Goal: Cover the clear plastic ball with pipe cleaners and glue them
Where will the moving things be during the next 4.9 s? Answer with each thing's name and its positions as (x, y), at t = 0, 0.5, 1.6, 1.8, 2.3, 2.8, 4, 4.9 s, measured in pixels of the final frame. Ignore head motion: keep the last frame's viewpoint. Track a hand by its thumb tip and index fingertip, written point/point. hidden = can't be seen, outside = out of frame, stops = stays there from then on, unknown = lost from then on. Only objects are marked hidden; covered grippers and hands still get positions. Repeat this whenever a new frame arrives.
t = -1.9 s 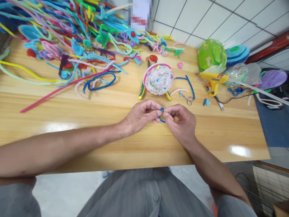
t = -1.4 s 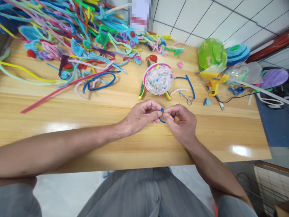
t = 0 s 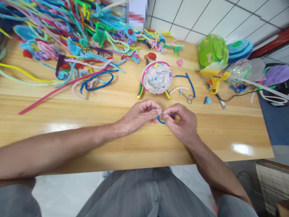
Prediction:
short dark blue pipe cleaner loop: (161, 119) (162, 120) (162, 119) (163, 119) (165, 124) (167, 111) (177, 73) (188, 70)
left hand: (167, 113)/(160, 113) (163, 116)/(159, 115) (165, 113)/(157, 115) (165, 112)/(158, 115) (167, 118)/(159, 119) (164, 105)/(156, 107) (178, 57)/(160, 71) (185, 53)/(168, 70)
right hand: (167, 115)/(164, 117) (165, 115)/(164, 116) (160, 115)/(163, 118) (161, 113)/(163, 117) (178, 96)/(179, 106) (207, 99)/(197, 106) (190, 68)/(177, 74) (182, 81)/(186, 59)

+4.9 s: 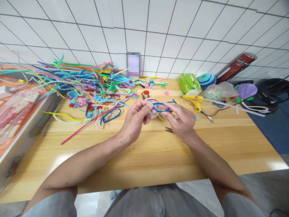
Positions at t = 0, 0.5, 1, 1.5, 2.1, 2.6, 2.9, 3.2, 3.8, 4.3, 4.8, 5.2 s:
short dark blue pipe cleaner loop: (161, 108) (161, 107) (162, 108) (162, 108) (161, 108) (161, 108) (161, 109) (161, 108) (161, 108) (165, 112) (166, 112) (164, 113)
left hand: (155, 103)/(151, 109) (155, 103)/(151, 110) (156, 104)/(152, 110) (157, 104)/(152, 110) (156, 103)/(151, 110) (156, 104)/(152, 110) (157, 104)/(151, 111) (157, 104)/(151, 110) (156, 104)/(151, 110) (162, 108)/(156, 112) (163, 109)/(157, 113) (163, 112)/(158, 117)
right hand: (161, 112)/(159, 103) (161, 113)/(162, 101) (164, 112)/(161, 105) (165, 112)/(161, 104) (165, 112)/(162, 105) (165, 112)/(163, 104) (166, 112)/(162, 108) (165, 112)/(162, 108) (163, 114)/(166, 100) (159, 115)/(158, 106) (160, 116)/(158, 105) (163, 110)/(161, 108)

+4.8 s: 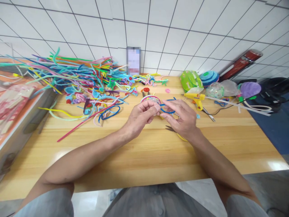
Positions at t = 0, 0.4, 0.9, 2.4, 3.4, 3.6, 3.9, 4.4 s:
short dark blue pipe cleaner loop: (167, 109) (165, 111) (164, 111) (172, 113) (168, 108) (168, 109) (168, 110) (169, 113)
left hand: (164, 106)/(158, 110) (164, 108)/(159, 114) (165, 109)/(158, 115) (167, 114)/(158, 118) (164, 111)/(157, 116) (165, 111)/(157, 116) (163, 110)/(155, 116) (164, 112)/(157, 118)
right hand: (160, 113)/(159, 102) (164, 107)/(162, 105) (163, 107)/(162, 104) (161, 113)/(165, 107) (161, 115)/(160, 113) (162, 115)/(160, 113) (166, 111)/(170, 102) (166, 111)/(169, 108)

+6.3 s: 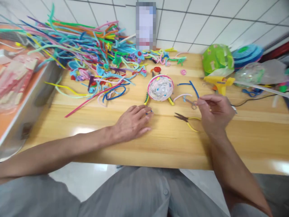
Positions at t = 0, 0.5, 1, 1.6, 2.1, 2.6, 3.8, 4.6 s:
short dark blue pipe cleaner: (195, 89) (195, 89) (203, 84) (191, 129) (178, 122) (161, 120) (163, 126) (165, 121)
yellow hot glue gun: (220, 83) (220, 83) (220, 83) (220, 83) (220, 83) (220, 83) hidden (199, 107)
left hand: (149, 127)/(151, 116) (152, 134)/(155, 119) (150, 129)/(154, 126) (171, 118)/(167, 119) (169, 121)/(168, 122) (166, 116)/(164, 117) (169, 123)/(165, 123) (169, 118)/(164, 121)
right hand: (198, 100)/(199, 99) (205, 93)/(204, 94) (205, 95)/(207, 98) (211, 129)/(187, 123) (183, 112)/(185, 106) (167, 116)/(166, 116) unknown

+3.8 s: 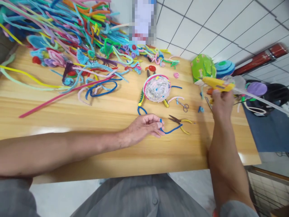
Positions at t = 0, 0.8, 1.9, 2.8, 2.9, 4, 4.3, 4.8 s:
yellow hot glue gun: hidden (193, 110) (191, 114) (191, 114) (191, 115) (195, 112) (222, 90) (204, 90)

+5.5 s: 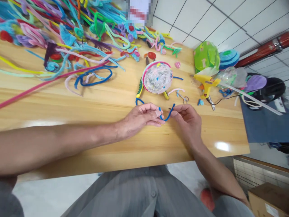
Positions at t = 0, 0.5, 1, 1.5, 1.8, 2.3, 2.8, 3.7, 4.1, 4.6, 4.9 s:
short dark blue pipe cleaner: (167, 119) (163, 120) (161, 120) (162, 120) (162, 120) (162, 122) (162, 123) (164, 124) (166, 125) (168, 114) (168, 119)
left hand: (166, 114)/(160, 114) (166, 114)/(159, 113) (165, 116)/(160, 115) (163, 116)/(160, 115) (162, 117)/(160, 116) (164, 118)/(161, 118) (167, 120)/(162, 120) (167, 119)/(162, 122) (167, 121)/(161, 123) (167, 109)/(159, 115) (161, 115)/(160, 121)
right hand: (171, 112)/(173, 110) (168, 110)/(164, 111) (166, 114)/(161, 114) (166, 113)/(161, 114) (166, 113)/(162, 114) (167, 114)/(163, 116) (167, 115)/(163, 117) (168, 117)/(162, 118) (168, 117)/(165, 116) (174, 116)/(165, 116) (171, 115)/(166, 117)

